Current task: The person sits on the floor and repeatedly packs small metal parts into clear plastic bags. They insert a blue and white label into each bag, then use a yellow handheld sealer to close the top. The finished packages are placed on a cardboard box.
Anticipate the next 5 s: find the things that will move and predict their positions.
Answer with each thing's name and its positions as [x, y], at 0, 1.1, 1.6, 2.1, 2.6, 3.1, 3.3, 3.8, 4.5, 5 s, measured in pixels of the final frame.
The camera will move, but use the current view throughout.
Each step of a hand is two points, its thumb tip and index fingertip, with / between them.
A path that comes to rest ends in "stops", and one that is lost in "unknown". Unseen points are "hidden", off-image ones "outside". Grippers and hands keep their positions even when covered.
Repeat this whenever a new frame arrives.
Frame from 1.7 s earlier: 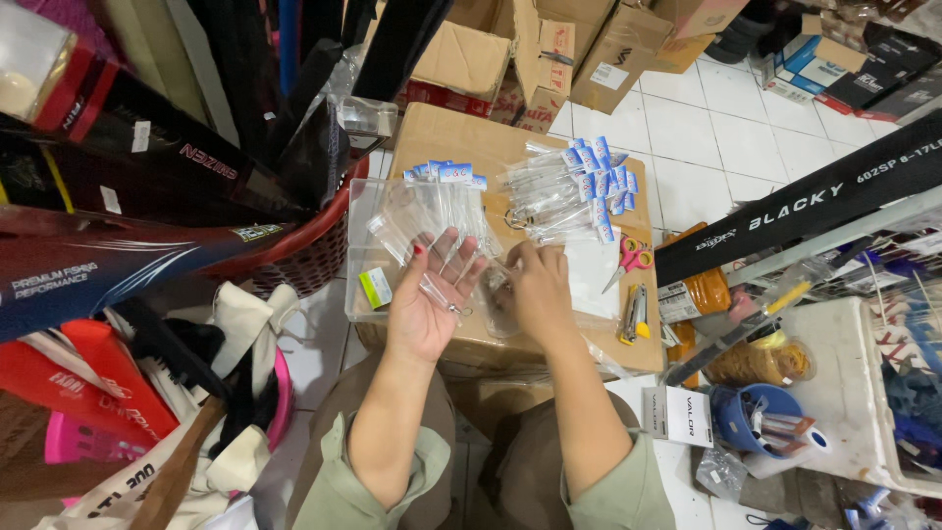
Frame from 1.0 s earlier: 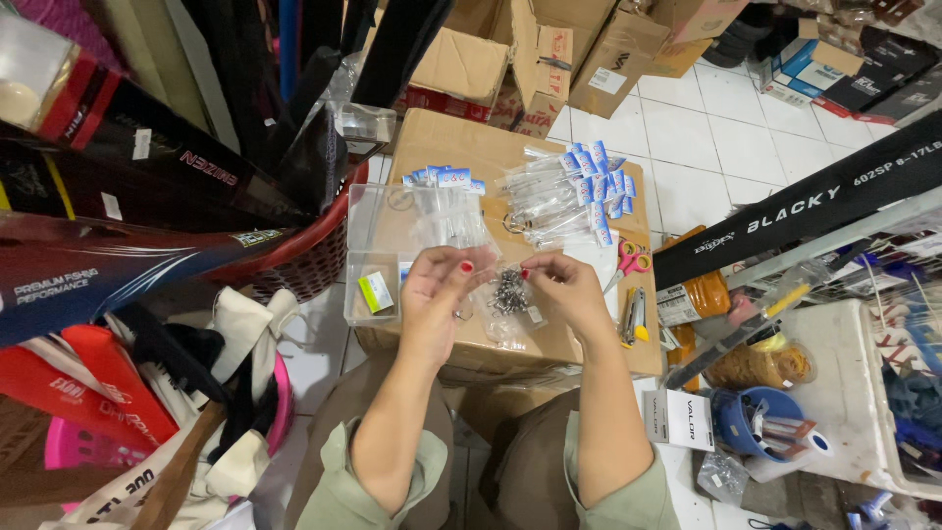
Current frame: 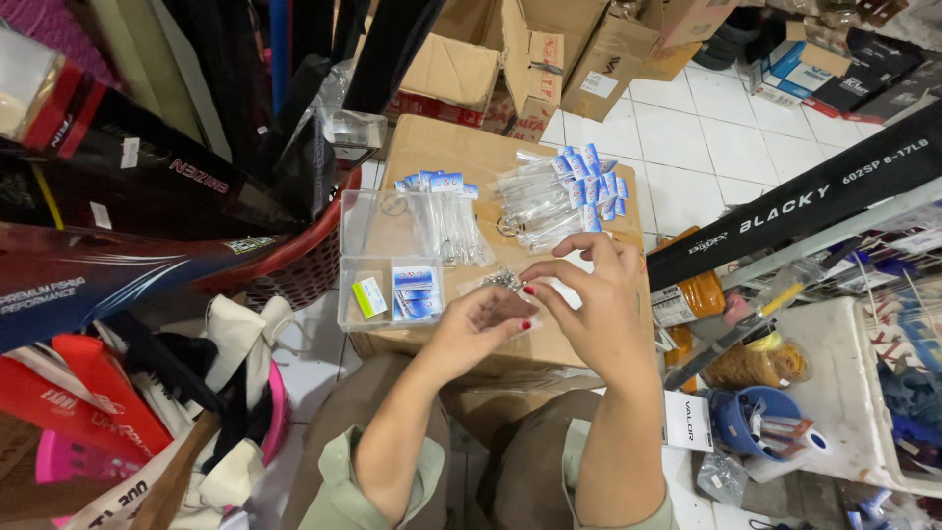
clear plastic bag: [508, 299] [462, 295] [500, 292] [503, 290] [501, 273] [485, 273] [490, 276] [504, 265] [493, 269] [495, 284]
left hand: [528, 325]/[525, 303] [414, 274]/[432, 260] [490, 283]/[506, 263] [511, 298]/[509, 273] [510, 301]/[504, 279] [487, 283]/[490, 269] [489, 284]/[492, 270] [512, 300]/[506, 279] [518, 301]/[506, 275] [502, 290]/[497, 269]
right hand: [527, 283]/[526, 278] [486, 337]/[497, 297] [527, 294]/[525, 288] [532, 298]/[544, 275] [534, 297]/[543, 290] [535, 295]/[535, 273] [533, 298]/[538, 272] [545, 294]/[545, 277] [534, 299]/[531, 287] [532, 302]/[527, 288]

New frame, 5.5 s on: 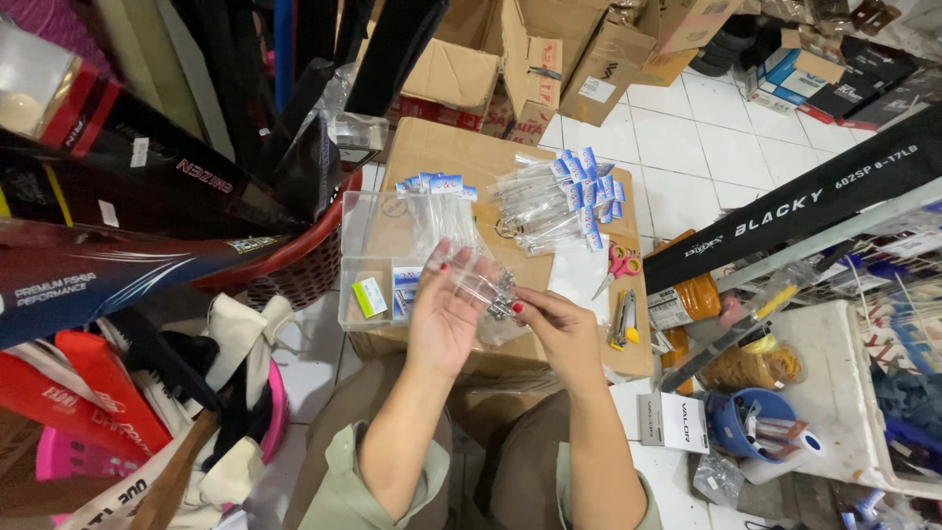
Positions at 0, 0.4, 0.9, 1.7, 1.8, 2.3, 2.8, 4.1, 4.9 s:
clear plastic bag: [474, 286] [471, 288] [486, 273] [485, 295] [482, 296] [495, 270] [497, 269] [515, 319] [403, 275]
left hand: [446, 269]/[451, 246] [438, 269]/[445, 253] [505, 291]/[497, 275] [447, 271]/[454, 259] [439, 274]/[444, 266] [517, 300]/[512, 281] [509, 294]/[503, 279] [529, 317]/[531, 307] [397, 264]/[391, 267]
right hand: [513, 306]/[514, 289] [507, 307]/[512, 285] [522, 299]/[530, 278] [528, 306]/[524, 291] [527, 308]/[523, 291] [542, 299]/[536, 284] [529, 301]/[540, 272] [532, 308]/[533, 300] [427, 297]/[438, 280]

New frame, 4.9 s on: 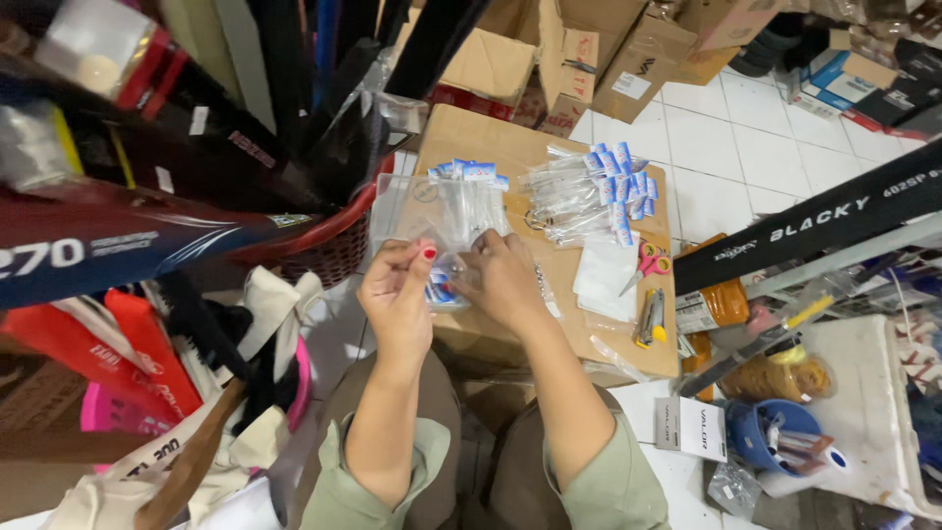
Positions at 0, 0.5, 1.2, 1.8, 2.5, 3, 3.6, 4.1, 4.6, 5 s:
clear plastic bag: [437, 259] [427, 256] [515, 309] [532, 324] [536, 319] [530, 312] [535, 309] [536, 307] [537, 318] [537, 321]
blue and white label: hidden [444, 273] [560, 290] [572, 286] [565, 287] [554, 285] [561, 282] [552, 282] [556, 293] [557, 299]
left hand: [432, 248]/[425, 251] [408, 244]/[401, 247] [526, 288]/[523, 278] [547, 313]/[547, 295] [551, 296]/[549, 290] [546, 306]/[538, 307] [546, 298]/[553, 286] [545, 297]/[554, 283] [543, 303]/[533, 281] [547, 308]/[538, 285]
right hand: [455, 284]/[466, 269] [450, 273]/[449, 265] [567, 291]/[581, 285] [565, 292]/[572, 275] [564, 290]/[592, 281] [556, 295]/[559, 272] [561, 291]/[563, 268] [556, 291]/[556, 271] [561, 304]/[559, 288] [558, 309]/[559, 294]

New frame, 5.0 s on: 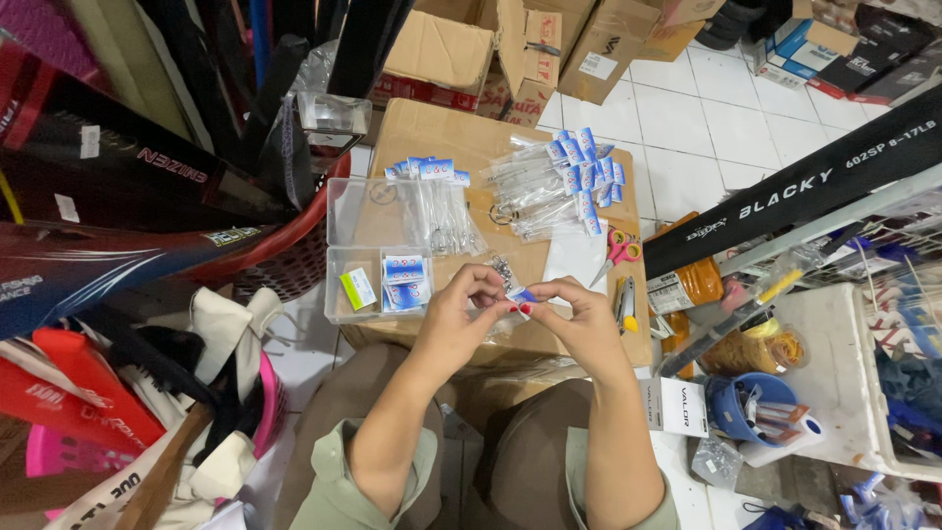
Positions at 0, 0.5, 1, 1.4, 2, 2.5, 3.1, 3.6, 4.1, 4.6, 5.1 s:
clear plastic bag: [502, 322] [505, 325] [504, 322] [507, 323] [509, 325] [510, 325] [512, 320] [520, 322] [529, 327] [519, 325] [526, 328]
blue and white label: [521, 297] [524, 303] [527, 301] [528, 302] [535, 302] [532, 304] [529, 301] [545, 302] [553, 312] stops
yellow and metal stapler: [620, 305] [620, 305] [620, 305] [620, 305] [620, 305] [620, 305] [620, 305] [628, 301] [628, 289] [587, 291] [585, 295]
left hand: [511, 308]/[499, 285] [513, 313]/[509, 288] [514, 305]/[517, 297] [514, 305]/[517, 297] [519, 315]/[520, 304] [517, 322]/[521, 306] [517, 304]/[519, 298] [524, 302]/[524, 298] [534, 314]/[533, 309] [536, 311]/[542, 313] [543, 317]/[548, 317]
right hand: [523, 308]/[523, 292] [523, 316]/[522, 299] [525, 311]/[525, 297] [529, 314]/[531, 297] [533, 311]/[534, 296] [532, 315]/[532, 301] [525, 308]/[527, 290] [625, 303]/[640, 297] [639, 256]/[614, 277] [590, 259]/[570, 290] [589, 262]/[559, 297]

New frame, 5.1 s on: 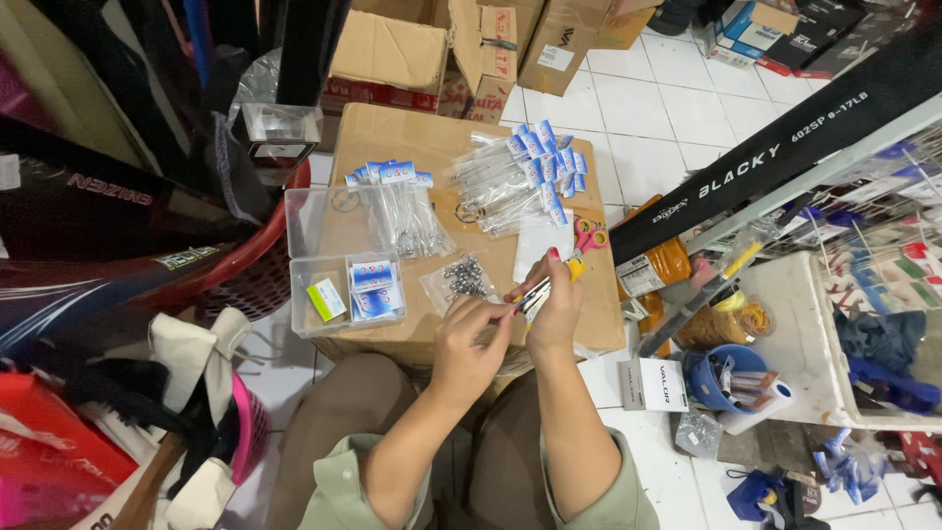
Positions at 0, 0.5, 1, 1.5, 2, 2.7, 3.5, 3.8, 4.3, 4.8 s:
clear plastic bag: [495, 324] [503, 330] [476, 310] [468, 303] [428, 222] [417, 214] stops
blue and white label: [517, 306] [523, 311] [488, 279] [476, 271] [424, 182] [415, 177] stops
yellow and metal stapler: [548, 286] [553, 292] [550, 279] [499, 292] [430, 188] [539, 206] hidden hidden [586, 302] [586, 302]
clear plastic bag: hidden hidden hidden hidden hidden hidden [545, 269] [540, 271] [562, 269] [468, 276]
left hand: [510, 312]/[515, 311] [518, 318]/[523, 321] [467, 288]/[470, 285] [461, 283]/[458, 279] [351, 266]/[323, 254] [361, 263]/[341, 253] [387, 266]/[372, 255] [390, 265]/[375, 254] [406, 263]/[397, 253] [462, 277]/[467, 239]
right hand: [552, 252]/[526, 289] [558, 247]/[541, 295] [547, 248]/[524, 241] [471, 278]/[475, 279] [428, 195]/[430, 170] [536, 223]/[547, 198] [540, 270]/[537, 260] [538, 263]/[535, 260] [574, 237]/[573, 235] [506, 292]/[502, 282]

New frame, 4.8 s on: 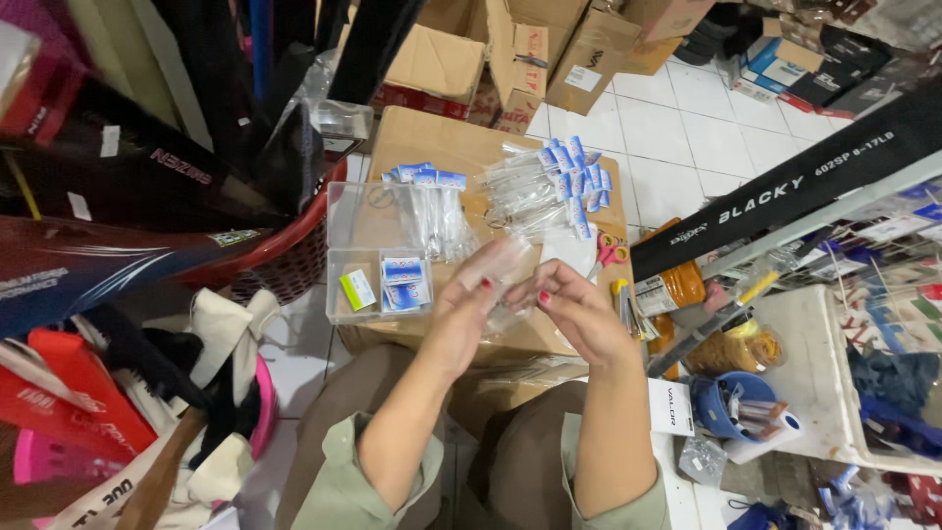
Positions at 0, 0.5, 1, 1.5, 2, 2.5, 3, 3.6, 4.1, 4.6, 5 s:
clear plastic bag: [500, 277] [492, 268] [478, 265] [490, 270] [453, 268] [446, 271] [424, 272] [451, 263] [428, 259] stops
left hand: [494, 278]/[500, 242] [480, 270]/[482, 262] [495, 283]/[480, 257] [500, 284]/[505, 263] [464, 255]/[462, 252] [429, 250]/[432, 240] [417, 247]/[418, 238] [464, 263]/[448, 245] [440, 246]/[431, 237] stops
right hand: [537, 295]/[532, 285] [556, 257]/[527, 248] [470, 334]/[489, 264] [494, 305]/[496, 262] [501, 290]/[499, 278] [524, 255]/[469, 266] [471, 288]/[462, 279] [519, 277]/[513, 262] [510, 304]/[510, 294] [520, 300]/[513, 283] [504, 299]/[499, 295]

